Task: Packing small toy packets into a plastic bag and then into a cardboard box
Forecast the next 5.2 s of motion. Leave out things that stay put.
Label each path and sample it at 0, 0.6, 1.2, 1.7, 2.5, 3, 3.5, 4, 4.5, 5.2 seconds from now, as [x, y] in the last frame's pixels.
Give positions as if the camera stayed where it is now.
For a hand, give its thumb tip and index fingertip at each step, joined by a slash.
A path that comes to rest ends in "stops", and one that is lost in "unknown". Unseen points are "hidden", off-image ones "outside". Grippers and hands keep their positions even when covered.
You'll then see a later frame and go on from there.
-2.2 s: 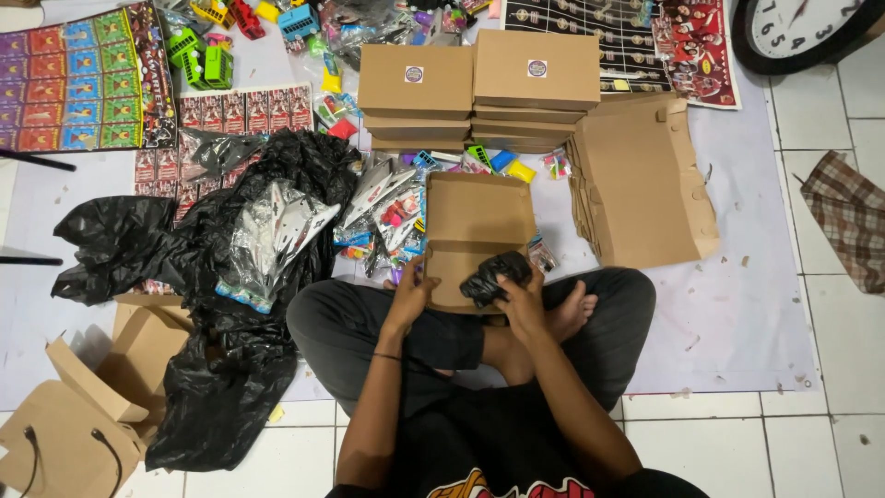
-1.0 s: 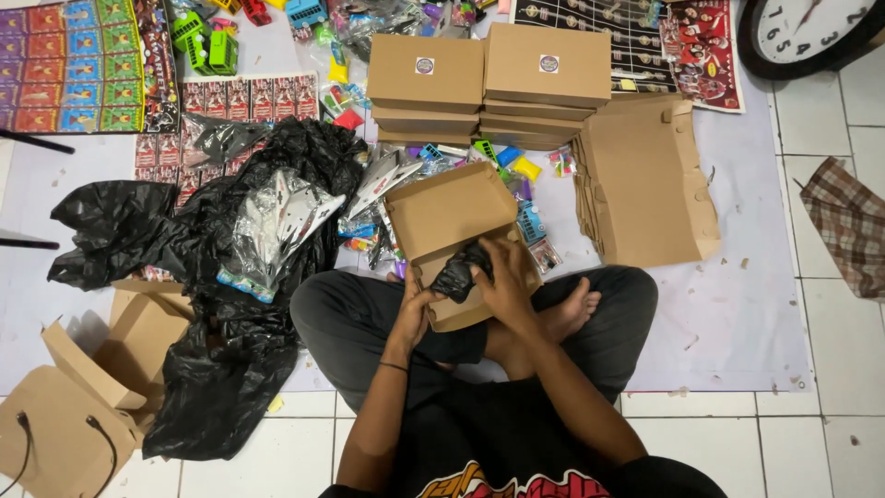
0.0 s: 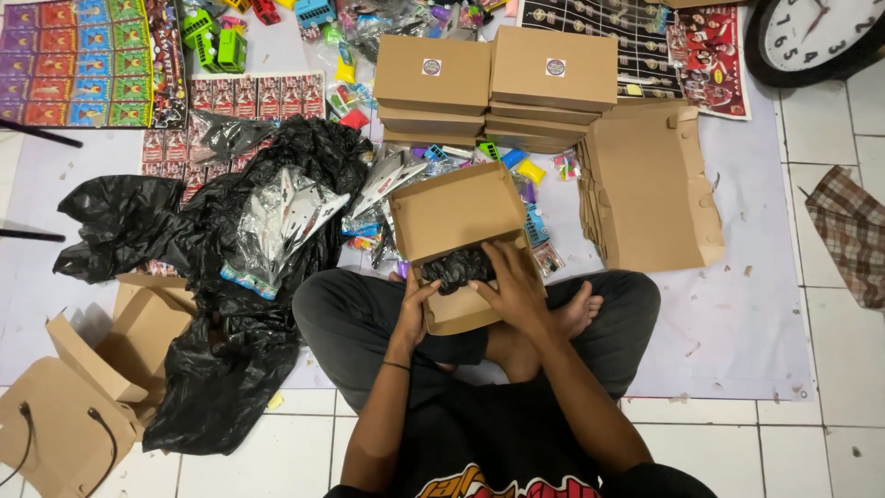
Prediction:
brown cardboard box with hinged lid: [463, 249] [480, 261] [486, 271] [465, 246] [429, 229] [430, 232] [450, 242] [450, 241] [449, 237] [438, 235]
black plastic-wrapped bundle: [458, 268] [474, 279] [481, 289] [465, 264] [429, 247] [431, 249] [447, 263] [447, 261] [445, 259] [439, 252]
left hand: [439, 285]/[413, 254] [445, 269]/[420, 250] [450, 278]/[439, 250] [431, 265]/[404, 252] [398, 262]/[373, 241] [399, 270]/[381, 243] [417, 277]/[399, 245] [417, 275]/[399, 243] [417, 276]/[399, 243] [406, 273]/[387, 246]
right hand: [474, 281]/[484, 244] [539, 251]/[536, 240] [543, 259]/[540, 251] [507, 314]/[527, 259] [517, 266]/[522, 244] [530, 256]/[521, 253] [540, 251]/[532, 268] [558, 242]/[533, 245] [571, 250]/[578, 222] [563, 249]/[563, 236]

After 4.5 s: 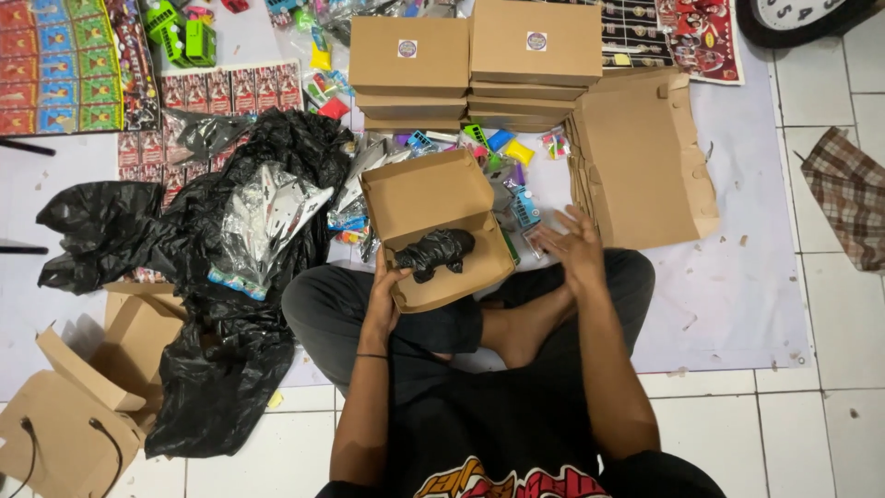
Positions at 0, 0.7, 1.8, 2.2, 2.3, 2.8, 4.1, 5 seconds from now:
brown cardboard box with hinged lid: [437, 230] [426, 227] [418, 226] [418, 227] [421, 227] [433, 232] [457, 240] [469, 249]
black plastic-wrapped bundle: [434, 252] [428, 245] [421, 244] [421, 245] [424, 245] [433, 251] [451, 259] [462, 269]
small round-logo sticker: hidden hidden hidden hidden hidden [507, 231] [461, 292] [464, 302]
left hand: [406, 271]/[387, 237] [394, 269]/[374, 242] [389, 273]/[374, 245] [391, 274]/[372, 244] [392, 275]/[373, 244] [404, 275]/[381, 242] [420, 278]/[400, 244] [422, 277]/[409, 246]
right hand: [563, 237]/[569, 207] [555, 235]/[555, 221] [473, 274]/[469, 275] [487, 266]/[486, 263] [495, 259]/[494, 252] [513, 235]/[514, 221] [474, 290]/[472, 283] [543, 215]/[529, 232]

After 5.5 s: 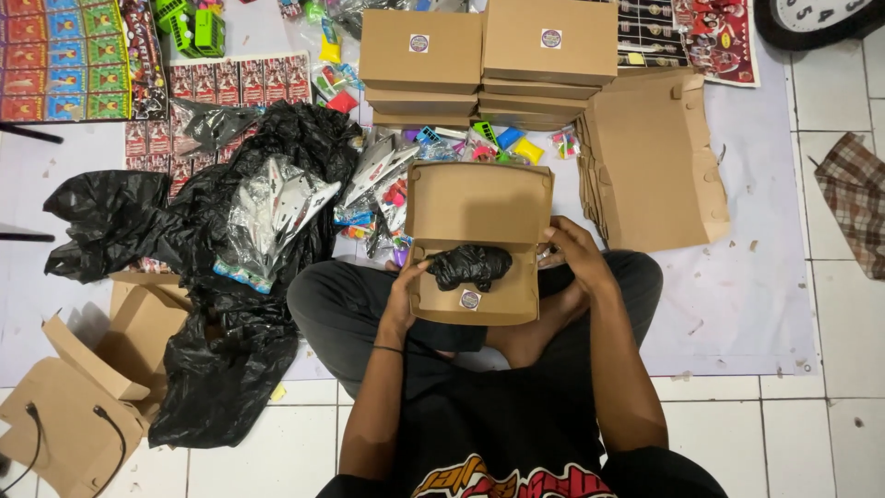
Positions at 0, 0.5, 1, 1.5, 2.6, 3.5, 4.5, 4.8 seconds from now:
brown cardboard box with hinged lid: [477, 245] [475, 271] [478, 271] [473, 263] [484, 237] [481, 233] [475, 238] [474, 239]
left hand: [424, 268]/[411, 245] [398, 250]/[408, 243] [402, 254]/[404, 249] [402, 263]/[414, 253] [434, 256]/[429, 251] [429, 258]/[420, 242] [465, 278]/[426, 234] [458, 275]/[429, 243]
right hand: [543, 227]/[536, 224] [551, 269]/[530, 232] [545, 262]/[530, 234] [535, 245]/[545, 236] [538, 241]/[542, 245] [538, 255]/[539, 240] [514, 271]/[537, 231] [512, 267]/[531, 238]

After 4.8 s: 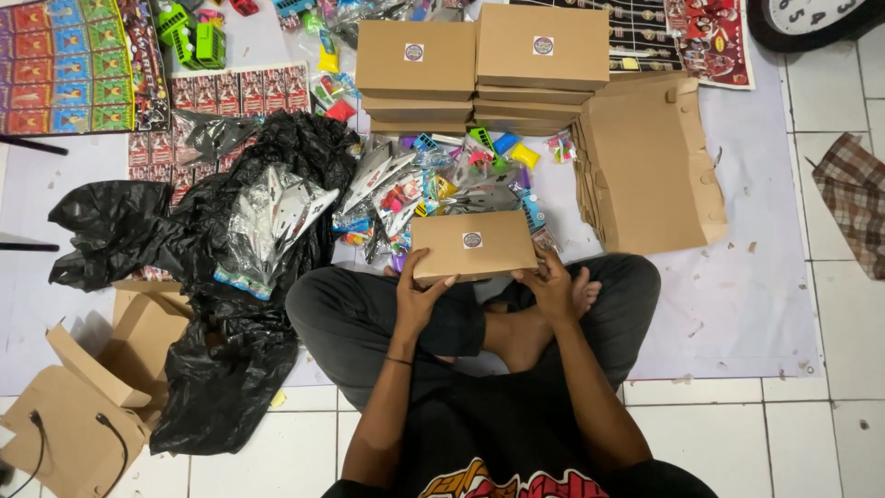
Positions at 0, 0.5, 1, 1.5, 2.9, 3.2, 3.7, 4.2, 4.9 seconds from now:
brown cardboard box with hinged lid: [473, 245] [451, 232] [458, 234] stops
left hand: [457, 280]/[428, 250] [442, 270]/[405, 249] [444, 270]/[407, 248] [447, 270]/[414, 248] stops
right hand: [510, 272]/[529, 243] [538, 259]/[539, 244] [525, 261]/[523, 253] [522, 265]/[518, 263] [525, 275]/[529, 265] [528, 275]/[529, 269] [528, 277]/[535, 261] [528, 277]/[536, 260] [531, 263]/[532, 259]

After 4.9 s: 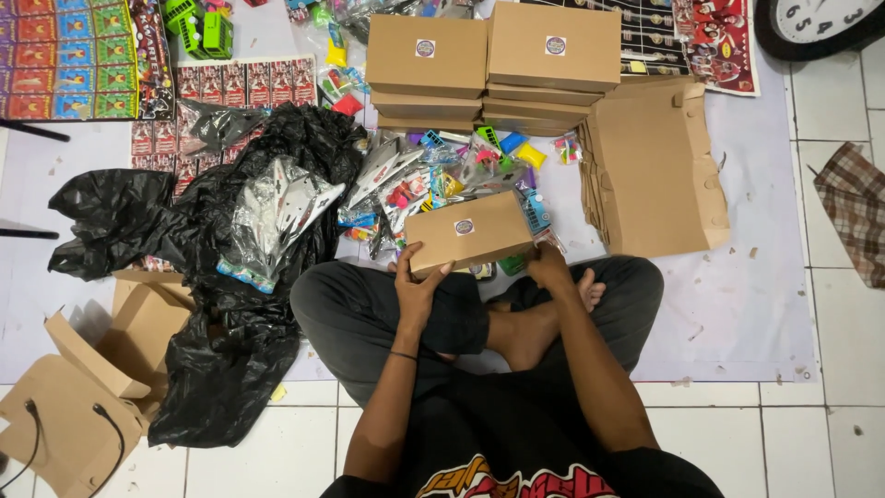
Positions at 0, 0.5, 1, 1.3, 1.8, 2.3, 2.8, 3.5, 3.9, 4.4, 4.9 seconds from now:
right hand: [532, 260]/[533, 256] [520, 241]/[520, 235] [521, 244]/[520, 236] [514, 240]/[518, 231] [518, 249]/[520, 232] [522, 257]/[526, 251] [516, 261]/[528, 257] [523, 264]/[529, 259] [525, 269]/[529, 253] [530, 268]/[537, 251] [530, 269]/[536, 254]

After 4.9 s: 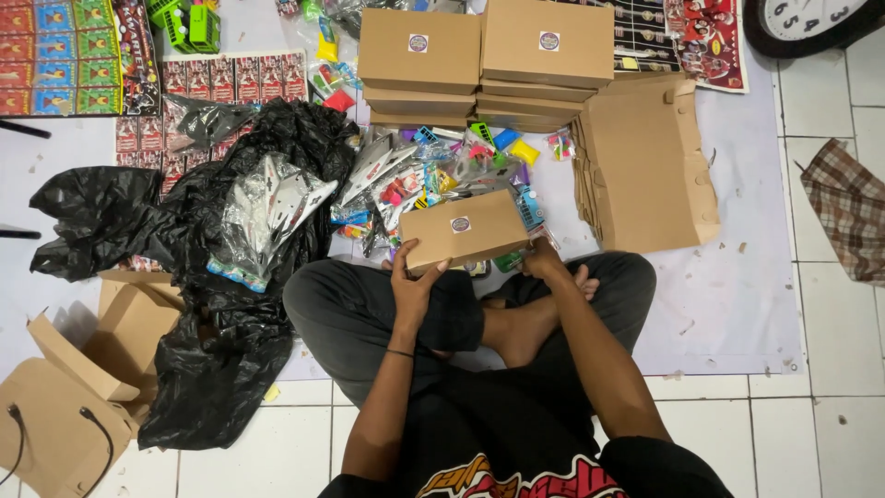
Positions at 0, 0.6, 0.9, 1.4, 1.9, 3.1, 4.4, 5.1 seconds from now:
brown cardboard box with hinged lid: [463, 230] [462, 228] [458, 222] [476, 220] [484, 218] [491, 216] [493, 208] [481, 269]
small piece of clear tape: hidden hidden [497, 267] [468, 272] [472, 272] [476, 269] [480, 266] [562, 259]
left hand: [447, 262]/[413, 238] [447, 260]/[413, 236] [437, 254]/[407, 235] [447, 255]/[423, 242] [454, 256]/[426, 241] [461, 254]/[431, 238] [460, 249]/[432, 235] [461, 303]/[436, 275]
right hand: [523, 265]/[529, 249] [521, 263]/[532, 243] [497, 265]/[512, 240] [473, 272]/[488, 243] [476, 268]/[489, 249] [479, 267]/[488, 254] [484, 263]/[490, 255] [576, 248]/[586, 241]

